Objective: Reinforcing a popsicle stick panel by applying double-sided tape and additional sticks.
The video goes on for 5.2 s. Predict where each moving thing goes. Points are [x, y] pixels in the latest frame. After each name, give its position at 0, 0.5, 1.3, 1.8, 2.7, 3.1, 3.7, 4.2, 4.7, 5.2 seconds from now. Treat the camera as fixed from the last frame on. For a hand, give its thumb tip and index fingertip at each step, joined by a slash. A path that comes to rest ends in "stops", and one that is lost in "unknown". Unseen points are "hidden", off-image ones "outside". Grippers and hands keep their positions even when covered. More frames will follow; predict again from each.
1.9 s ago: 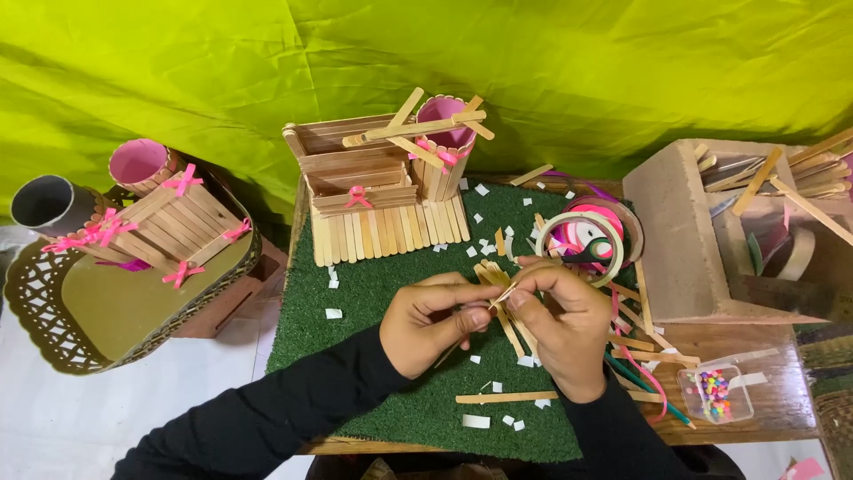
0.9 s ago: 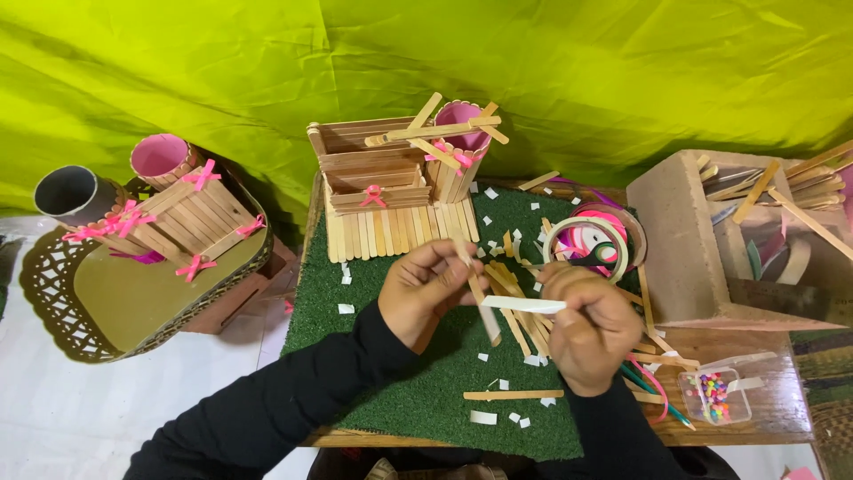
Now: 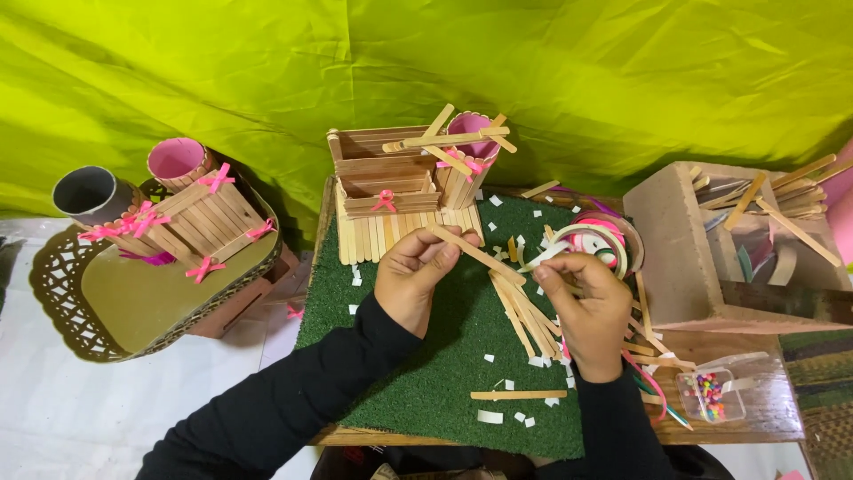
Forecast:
popsicle stick with double-sided tape: [477, 255] [486, 272] [472, 251] [497, 282] [466, 338] [464, 341] [455, 308] [449, 300] stops
left hand: [455, 243]/[459, 228] [471, 256]/[474, 243] [450, 237]/[454, 222] [418, 254]/[415, 224] [406, 334]/[400, 324] [450, 382]/[432, 367] [414, 340]/[415, 335] [404, 326]/[404, 321] [407, 312]/[407, 310] [406, 321]/[404, 313]
right hand: [541, 268]/[545, 262] [527, 274]/[519, 258] [505, 286]/[523, 269] [544, 296]/[572, 268] [490, 303]/[491, 298] [490, 308]/[486, 306] [489, 291]/[487, 285] [508, 278]/[509, 270] [526, 300]/[528, 293] [531, 294]/[530, 283]

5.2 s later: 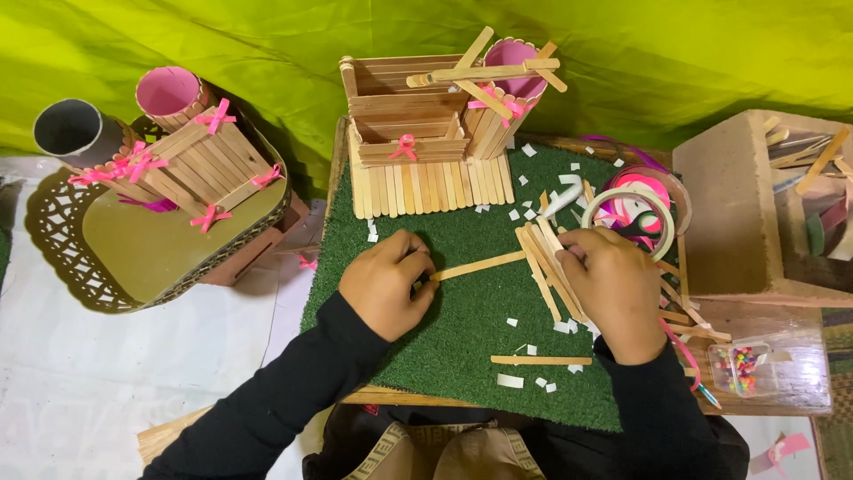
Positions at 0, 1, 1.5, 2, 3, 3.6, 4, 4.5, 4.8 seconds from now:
popsicle stick with double-sided tape: [477, 265] [481, 263] [474, 266] [474, 266] [532, 192] [548, 153] [555, 160] stops
pale popsicle stick: [560, 256] [458, 321] [584, 274] [586, 277] [552, 248] [541, 216] [533, 216] stops
left hand: [428, 283]/[426, 275] [433, 275]/[425, 272] [426, 271]/[418, 267] [425, 271]/[420, 268] [462, 221]/[461, 220] [492, 209]/[489, 203] [497, 218]/[495, 211] [501, 224]/[498, 214] [502, 225]/[500, 215]
right hand: [565, 258]/[565, 246] [461, 320]/[452, 292] [590, 273]/[589, 250] [593, 280]/[594, 259] [564, 261]/[558, 239] [547, 220]/[542, 224] [543, 219]/[544, 225] stops

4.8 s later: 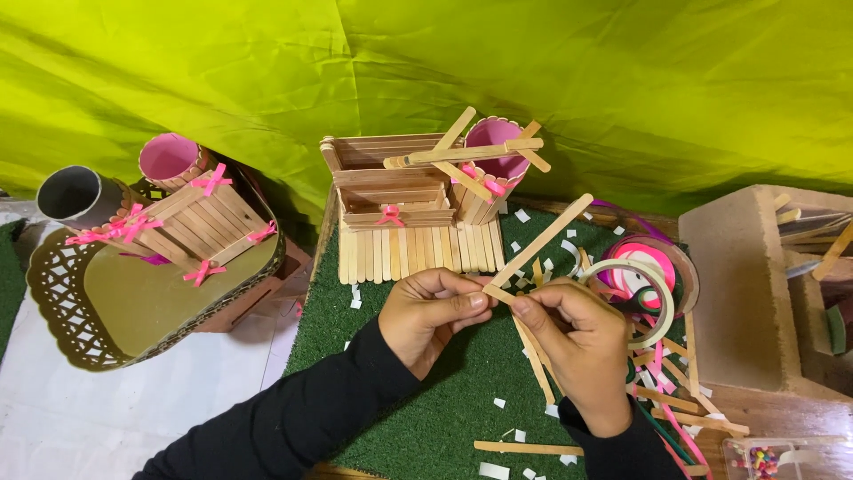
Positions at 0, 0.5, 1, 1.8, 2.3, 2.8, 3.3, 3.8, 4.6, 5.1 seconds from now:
popsicle stick with double-sided tape: [540, 241] [545, 246] [545, 244] [549, 248] [549, 249] [552, 254] [546, 251] [496, 201] [546, 240] [550, 253]
pale popsicle stick: [508, 299] [507, 299] [505, 299] [505, 299] [503, 300] [501, 300] [510, 302] [482, 349] [509, 301] [506, 307]
left hand: [480, 305]/[478, 294] [484, 307]/[480, 297] [485, 310]/[479, 299] [488, 313]/[483, 301] [491, 317]/[486, 301] [493, 311]/[485, 302] [482, 295]/[479, 284] [447, 265]/[445, 260] [490, 306]/[487, 293] [498, 317]/[496, 305]
right hand: [519, 303]/[518, 307] [515, 304]/[515, 306] [514, 305]/[514, 307] [512, 304]/[512, 306] [512, 305]/[513, 308] [511, 305]/[511, 313] [523, 307]/[518, 319] [491, 359]/[493, 361] [516, 315]/[514, 303] [516, 319]/[512, 311]

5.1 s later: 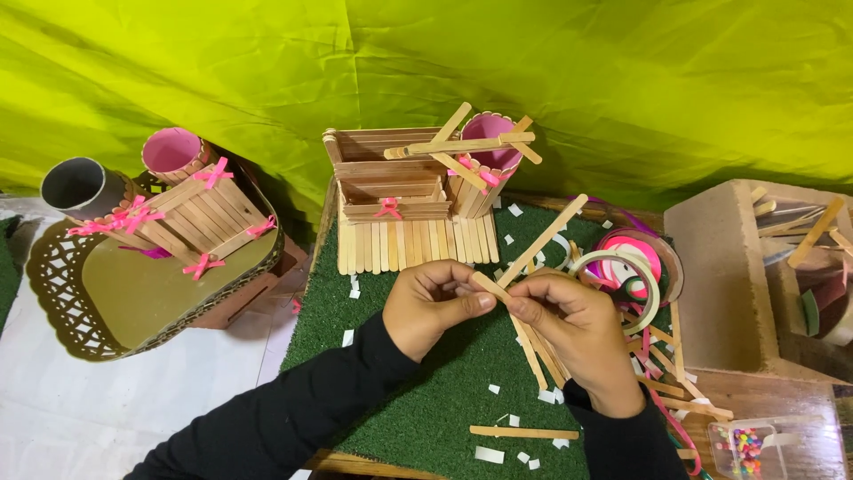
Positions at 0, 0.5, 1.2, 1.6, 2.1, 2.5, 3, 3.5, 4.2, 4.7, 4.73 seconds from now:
popsicle stick with double-sided tape: [542, 241] [532, 251] [508, 258] [510, 260] [513, 260] [510, 258] [512, 260] [511, 261] [517, 252] stops
pale popsicle stick: [501, 293] [501, 311] [495, 328] [493, 332] [493, 331] [496, 330] [497, 328] [496, 330] [498, 319] stops
left hand: [493, 303]/[491, 292] [479, 289]/[494, 296] [485, 319]/[507, 310] [487, 308]/[507, 306] [489, 318]/[509, 310] [486, 316]/[506, 308] [486, 318]/[504, 311] [485, 321]/[503, 310] [484, 312]/[499, 299] stops
right hand: [510, 305]/[506, 297] [512, 317]/[506, 315] [503, 328]/[506, 330] [497, 333]/[501, 335] [500, 331]/[506, 333] [503, 329]/[509, 332] [504, 327]/[510, 330] [504, 327]/[510, 332] [505, 319]/[509, 323] stops

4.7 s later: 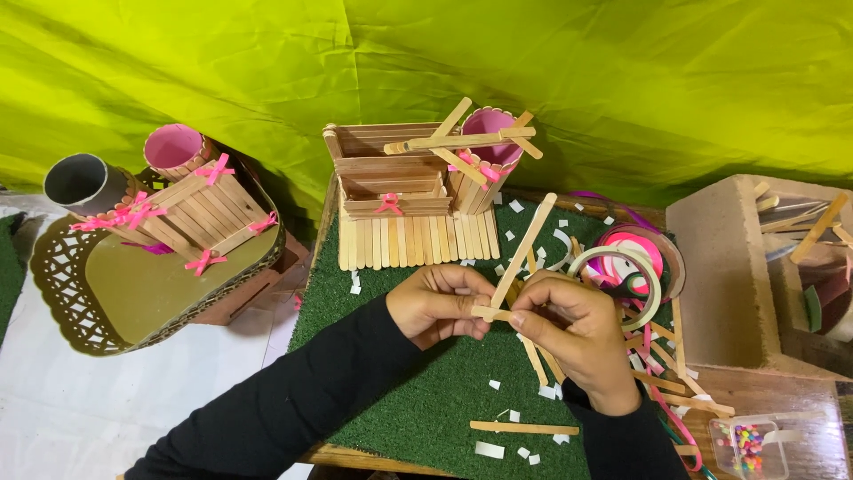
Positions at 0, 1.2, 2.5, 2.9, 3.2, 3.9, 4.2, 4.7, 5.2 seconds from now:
popsicle stick with double-sided tape: [524, 251] [536, 239] [533, 238] [539, 270] [522, 262] [517, 241] [536, 257] [537, 256] [531, 257]
pale popsicle stick: [500, 315] [490, 285] [490, 289] [486, 315] [457, 289] [466, 285] [483, 297] stops
darker popsicle stick: hidden hidden hidden hidden hidden [541, 307] [503, 292] [492, 296] [488, 297]
left hand: [486, 308]/[498, 299] [480, 279]/[481, 270] [480, 278]/[481, 263] [484, 295]/[464, 260] [470, 265]/[459, 246] [465, 259]/[457, 244] [482, 273]/[473, 259] stops
right hand: [508, 316]/[511, 319] [500, 294]/[497, 288] [503, 293]/[492, 278] [573, 264]/[603, 237] [553, 279]/[596, 224] [549, 312]/[537, 298] [510, 290]/[510, 277] [497, 286]/[494, 278] [493, 287]/[490, 277]

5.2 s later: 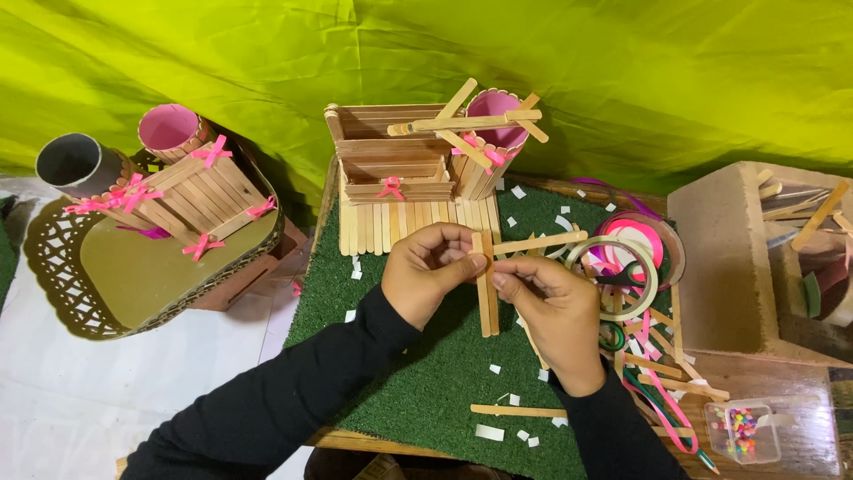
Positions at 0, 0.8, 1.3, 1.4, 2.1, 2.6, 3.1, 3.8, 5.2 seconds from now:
popsicle stick with double-sided tape: [533, 243] [530, 246] [499, 289] [499, 290] [526, 276] [483, 230] [483, 223] [521, 245] [521, 252]
pale popsicle stick: [481, 285] [468, 280] [451, 338] [452, 338] [442, 298] [421, 261] [427, 260] [451, 280] [455, 284]
darker popsicle stick: [490, 283] [477, 279] [459, 337] [460, 338] [451, 299] [432, 261] [436, 260] [460, 280] [464, 284]
tan popsicle stick: hidden hidden hidden hidden hidden hidden [483, 320] [486, 283] [475, 284]
left hand: [484, 261]/[477, 243] [479, 253]/[461, 230] [508, 303]/[494, 258] [507, 304]/[493, 260] [490, 255]/[460, 219] [436, 223]/[400, 198] [434, 221]/[406, 205] [463, 246]/[434, 232] [466, 251]/[439, 240]
right hand: [496, 273]/[492, 263] [490, 276]/[490, 269] [512, 276]/[515, 279] [511, 279]/[516, 291] [599, 245]/[597, 235] [531, 312]/[531, 305] [487, 346]/[502, 324] [487, 296]/[500, 248] [474, 300]/[482, 260]

